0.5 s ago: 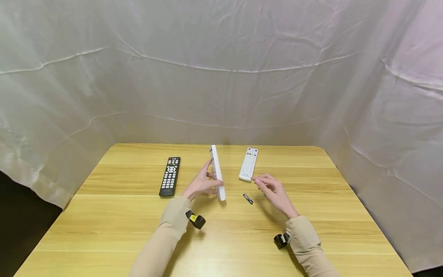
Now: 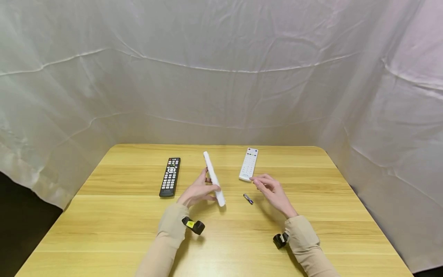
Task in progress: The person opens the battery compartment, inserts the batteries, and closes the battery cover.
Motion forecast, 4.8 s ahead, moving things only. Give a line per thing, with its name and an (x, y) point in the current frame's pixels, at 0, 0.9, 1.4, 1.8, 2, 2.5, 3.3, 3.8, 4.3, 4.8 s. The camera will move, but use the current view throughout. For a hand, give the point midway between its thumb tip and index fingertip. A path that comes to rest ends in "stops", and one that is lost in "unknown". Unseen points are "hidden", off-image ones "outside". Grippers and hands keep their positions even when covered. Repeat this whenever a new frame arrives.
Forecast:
right hand: (255, 181) (249, 178) (246, 178) (241, 178) (237, 179) (225, 186) (222, 188) (222, 190) stops

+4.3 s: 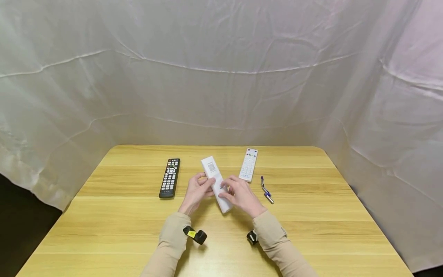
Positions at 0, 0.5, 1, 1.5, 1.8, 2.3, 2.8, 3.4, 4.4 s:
white battery cover: (224, 199) (224, 200) (225, 201) (226, 201) (226, 202) (225, 201) (225, 200) (227, 199) (243, 195)
right hand: (222, 192) (223, 193) (224, 194) (224, 195) (225, 195) (224, 195) (224, 195) (225, 194) (241, 189)

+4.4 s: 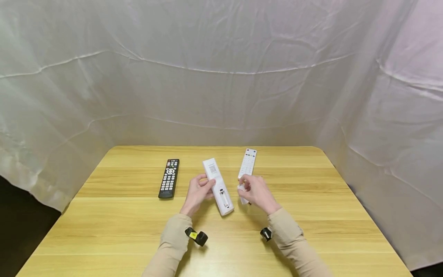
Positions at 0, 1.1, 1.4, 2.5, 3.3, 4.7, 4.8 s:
white battery cover: (242, 195) (265, 190) (271, 191) (281, 195) stops
right hand: (241, 189) (263, 183) (269, 184) (280, 188) (280, 190) (272, 186) (270, 186)

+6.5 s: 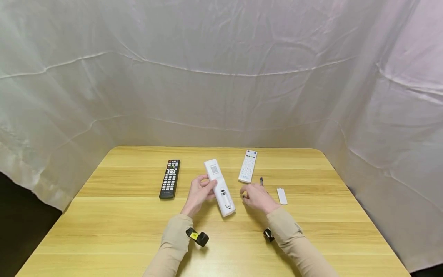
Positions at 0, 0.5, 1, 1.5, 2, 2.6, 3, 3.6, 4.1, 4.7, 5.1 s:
blue and silver battery: (245, 197) (245, 196) (246, 196) (245, 192) (245, 188) (237, 186) (232, 188) (228, 189) (227, 192) stops
right hand: (243, 198) (245, 199) (246, 199) (245, 194) (243, 189) (237, 187) (233, 189) (230, 194) (229, 195) stops

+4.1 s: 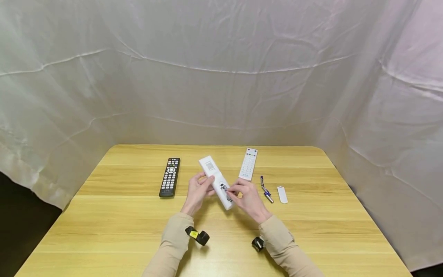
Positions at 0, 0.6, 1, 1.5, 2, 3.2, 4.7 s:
right hand: (229, 194) (229, 197) (229, 197) (229, 198) (231, 198) (231, 199) (266, 194)

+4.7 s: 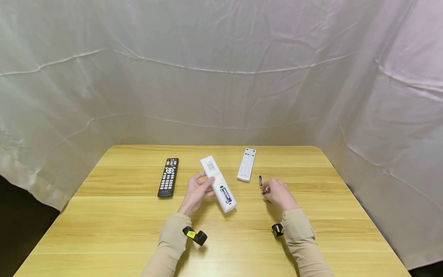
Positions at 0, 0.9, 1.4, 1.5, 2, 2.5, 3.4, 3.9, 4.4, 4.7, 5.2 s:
blue and silver battery: (266, 196) (265, 196) (265, 196) (265, 196) (265, 195) (264, 195) (253, 188) (240, 185) (231, 188) (228, 190) (226, 194)
right hand: (264, 194) (265, 195) (265, 197) (265, 196) (265, 195) (265, 194) (253, 185) (241, 182) (232, 185) (229, 188) (226, 190)

